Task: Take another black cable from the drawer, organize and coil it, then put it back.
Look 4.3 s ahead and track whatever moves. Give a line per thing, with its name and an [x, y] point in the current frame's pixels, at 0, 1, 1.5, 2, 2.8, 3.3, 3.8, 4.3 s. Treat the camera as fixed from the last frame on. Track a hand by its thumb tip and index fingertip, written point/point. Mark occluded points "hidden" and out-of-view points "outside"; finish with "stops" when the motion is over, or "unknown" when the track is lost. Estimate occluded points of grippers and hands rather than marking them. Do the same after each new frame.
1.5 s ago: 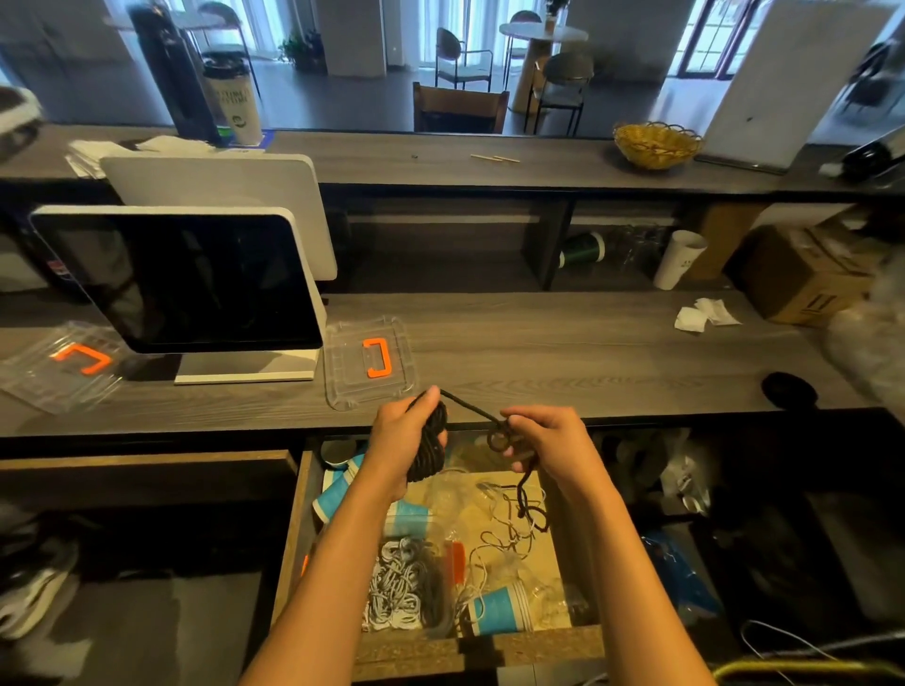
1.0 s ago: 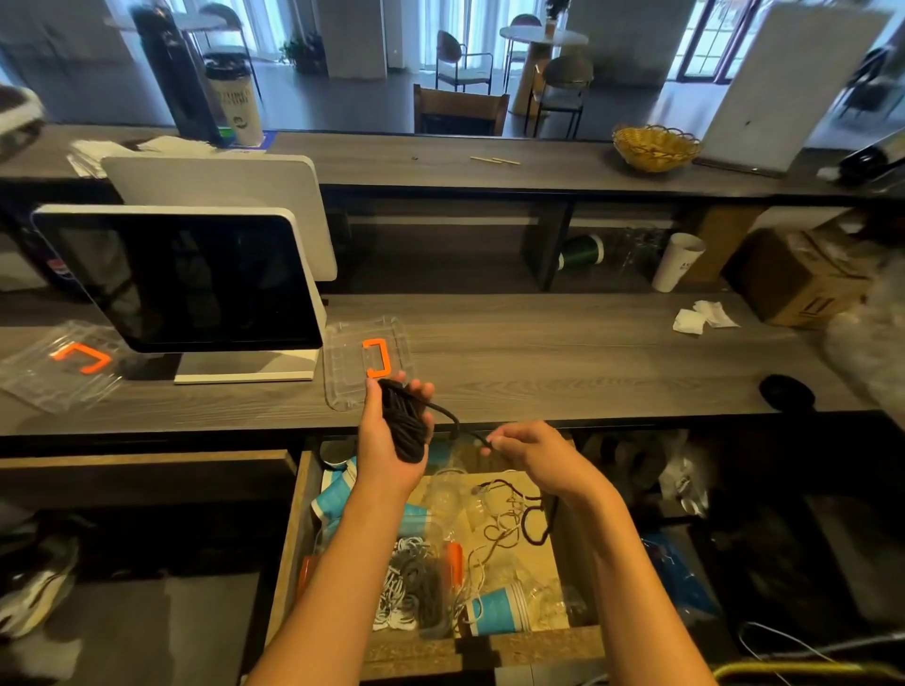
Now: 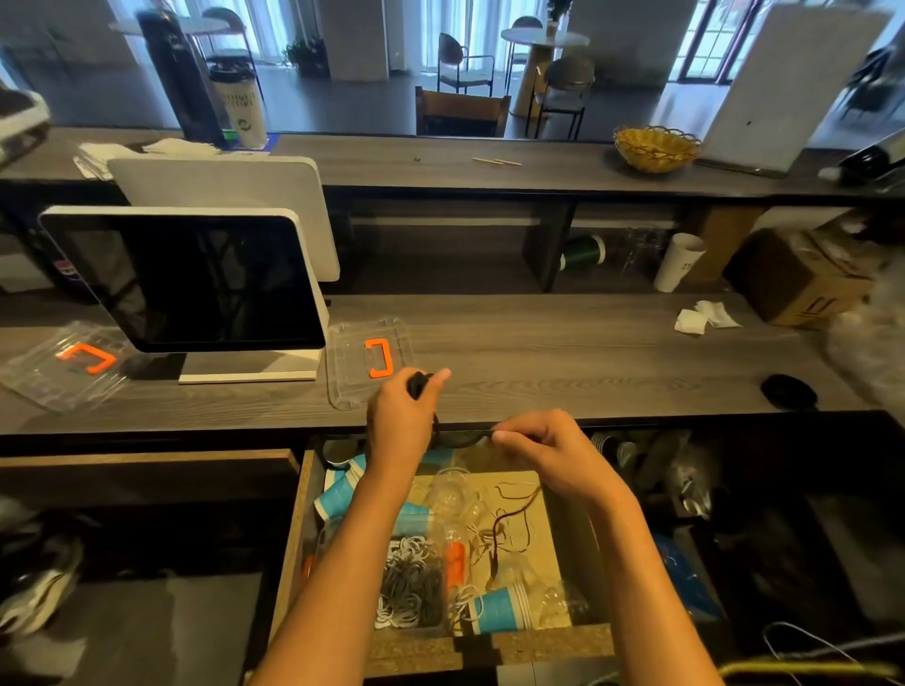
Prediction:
black cable: [421, 393] [428, 430] [385, 404] [451, 454] [442, 434] [404, 414] [439, 455] [462, 494]
left hand: [440, 366]/[429, 398] [420, 385]/[434, 400] [358, 363]/[382, 365] [463, 381]/[448, 438] [448, 384]/[460, 404] [380, 373]/[405, 370] [449, 388]/[445, 433] [516, 449]/[509, 483]
right hand: [493, 432]/[483, 447] [505, 415]/[498, 435] [486, 451]/[484, 458] [480, 411]/[471, 424] [503, 410]/[494, 434] [484, 432]/[482, 453] [485, 424]/[476, 437] [486, 418]/[488, 424]

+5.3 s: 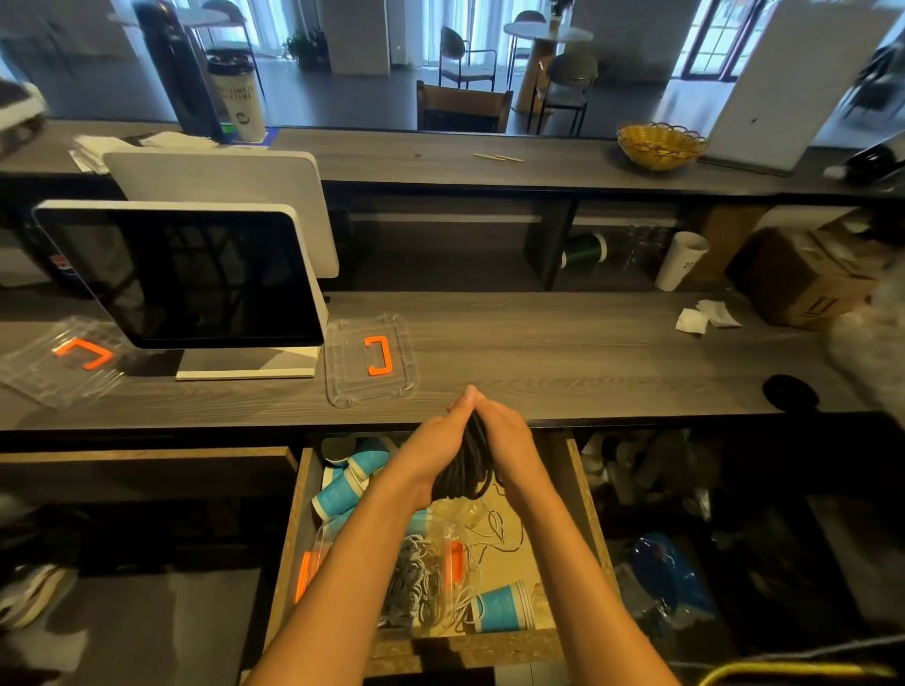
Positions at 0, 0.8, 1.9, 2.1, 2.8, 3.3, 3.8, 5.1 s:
black cable: [468, 461] [481, 457] [459, 424] [438, 416] [451, 456] [436, 409] [445, 404] [470, 447]
left hand: [474, 388]/[486, 425] [453, 385]/[487, 418] [445, 387]/[443, 406] [407, 370]/[406, 407] [451, 393]/[427, 430] [418, 381]/[436, 395] [392, 391]/[411, 420] [459, 421]/[473, 417]
right hand: [471, 393]/[452, 420] [498, 403]/[488, 417] [464, 415]/[458, 431] [421, 455]/[433, 491] [460, 426]/[447, 429] [461, 420]/[440, 402] [429, 420]/[448, 470] [473, 424]/[472, 432]

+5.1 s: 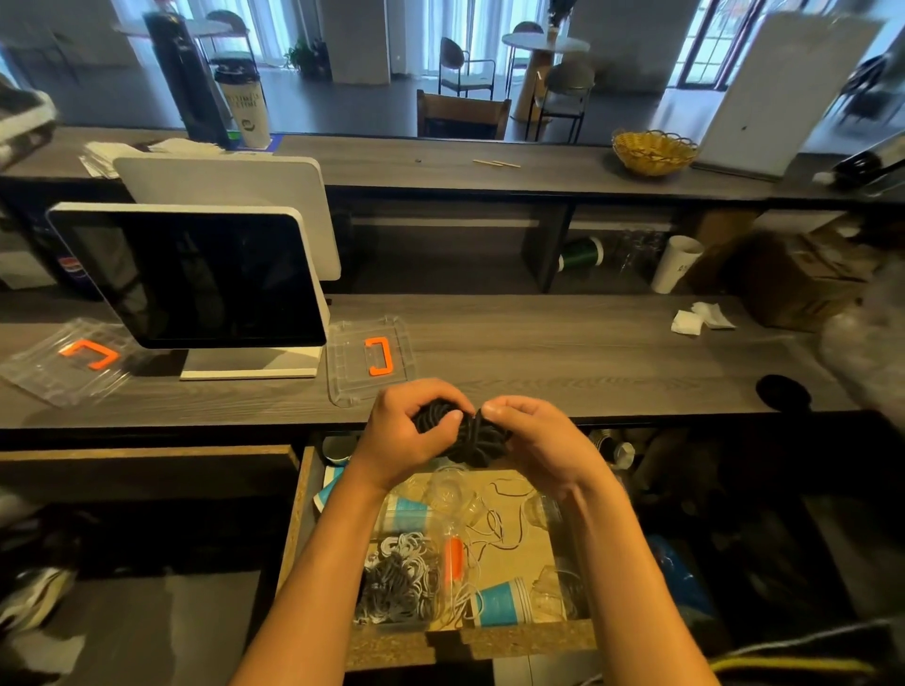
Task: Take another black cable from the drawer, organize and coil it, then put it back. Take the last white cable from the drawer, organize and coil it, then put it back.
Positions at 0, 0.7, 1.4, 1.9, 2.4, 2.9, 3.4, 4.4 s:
black cable: [470, 436] [456, 444] [459, 406] [470, 401] [466, 417] [462, 404] [468, 403] [378, 552]
left hand: [459, 410]/[473, 407] [465, 413]/[476, 435] [466, 408]/[456, 373] [472, 418]/[472, 367] [477, 432]/[483, 381] [474, 416]/[476, 371] [475, 401]/[467, 369] [372, 527]/[381, 527]
right hand: [473, 413]/[471, 422] [478, 435]/[480, 425] [482, 403]/[485, 393] [489, 412]/[497, 389] [485, 432]/[499, 425] [487, 412]/[503, 410] [486, 387]/[499, 384] [389, 517]/[369, 528]

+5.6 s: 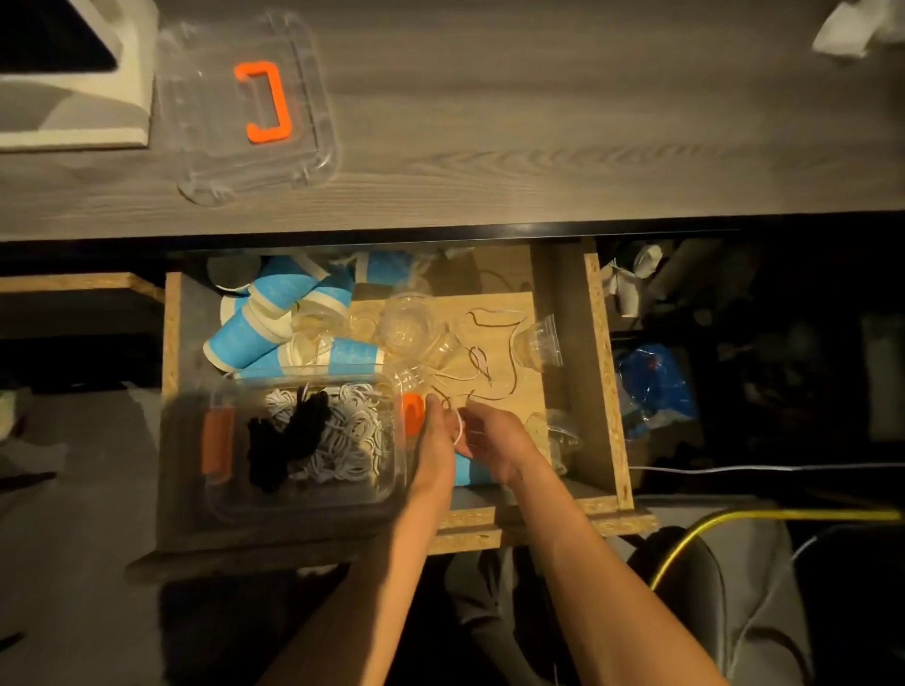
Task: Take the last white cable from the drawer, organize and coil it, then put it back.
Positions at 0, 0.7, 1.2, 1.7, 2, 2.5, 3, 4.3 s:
white cable: [461, 410] [487, 380] [433, 366] [448, 248] [430, 213] [372, 202] [404, 274] [437, 210]
left hand: [435, 392]/[467, 406] [464, 392]/[471, 418] [409, 241]/[423, 303] [397, 252]/[445, 260] [344, 208]/[385, 162] [300, 242]/[317, 194] [383, 275]/[411, 239] [281, 302]/[296, 357]
right hand: [466, 409]/[454, 421] [543, 344]/[525, 341] [472, 304]/[411, 367] [493, 211]/[483, 304] [469, 199]/[426, 277] [562, 155]/[497, 218] [382, 206]/[345, 171] [515, 180]/[470, 229]

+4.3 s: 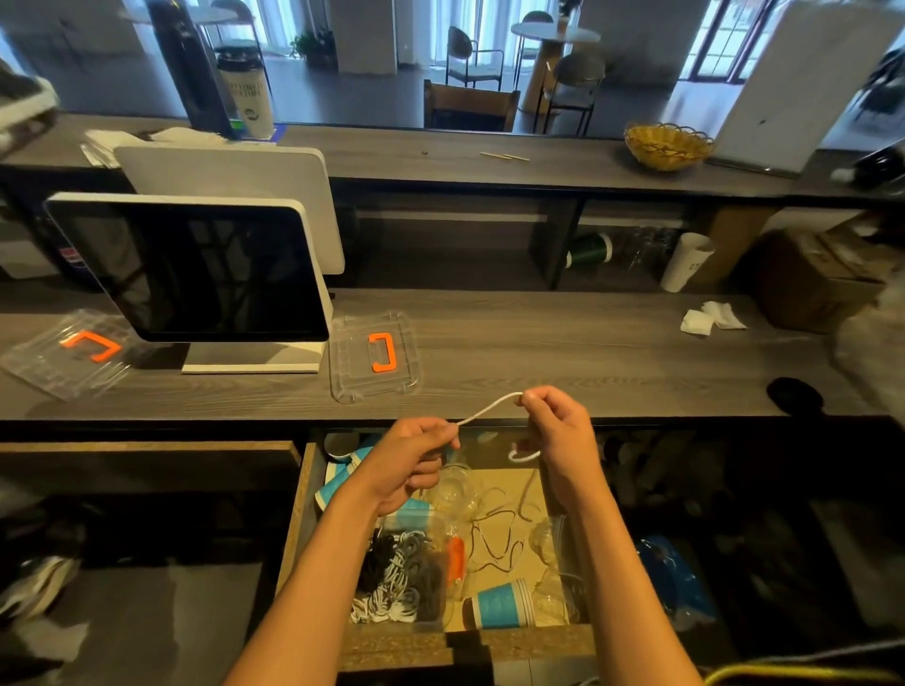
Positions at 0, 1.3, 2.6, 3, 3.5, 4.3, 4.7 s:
white cable: [495, 405] [433, 417] [432, 430] [459, 437] [462, 422] [468, 459] [457, 423]
left hand: [457, 427]/[458, 447] [377, 388]/[407, 369] [355, 387]/[375, 377] [449, 397]/[453, 445] [455, 401]/[469, 437] [472, 404]/[473, 475] [462, 417]/[476, 435]
right hand: [525, 395]/[513, 408] [489, 442]/[485, 452] [479, 444]/[485, 466] [475, 427]/[457, 441] [487, 419]/[482, 429] [488, 410]/[475, 415] [491, 423]/[488, 428]

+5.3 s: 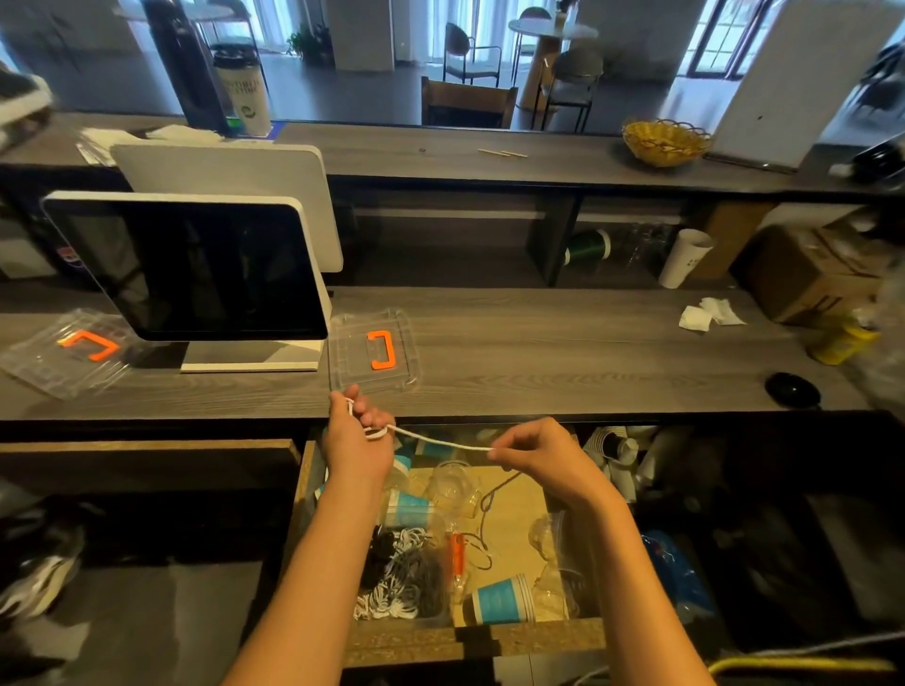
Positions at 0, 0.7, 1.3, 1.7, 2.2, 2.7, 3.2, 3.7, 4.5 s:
white cable: [385, 429] [485, 453] [409, 421] [370, 418] [479, 455] [442, 426] [378, 425] [467, 451] [402, 421]
left hand: [335, 391]/[358, 389] [515, 487]/[493, 487] [381, 392]/[413, 388] [344, 382]/[374, 391] [501, 411]/[495, 468] [456, 409]/[466, 414] [354, 386]/[371, 386] [474, 394]/[488, 468] [376, 381]/[396, 380]
right hand: [485, 452]/[484, 458] [487, 411]/[497, 422] [488, 424]/[491, 435] [487, 442]/[481, 445] [485, 404]/[484, 410] [486, 410]/[485, 426] [471, 450]/[472, 456] [483, 404]/[476, 416] [470, 438]/[461, 448]

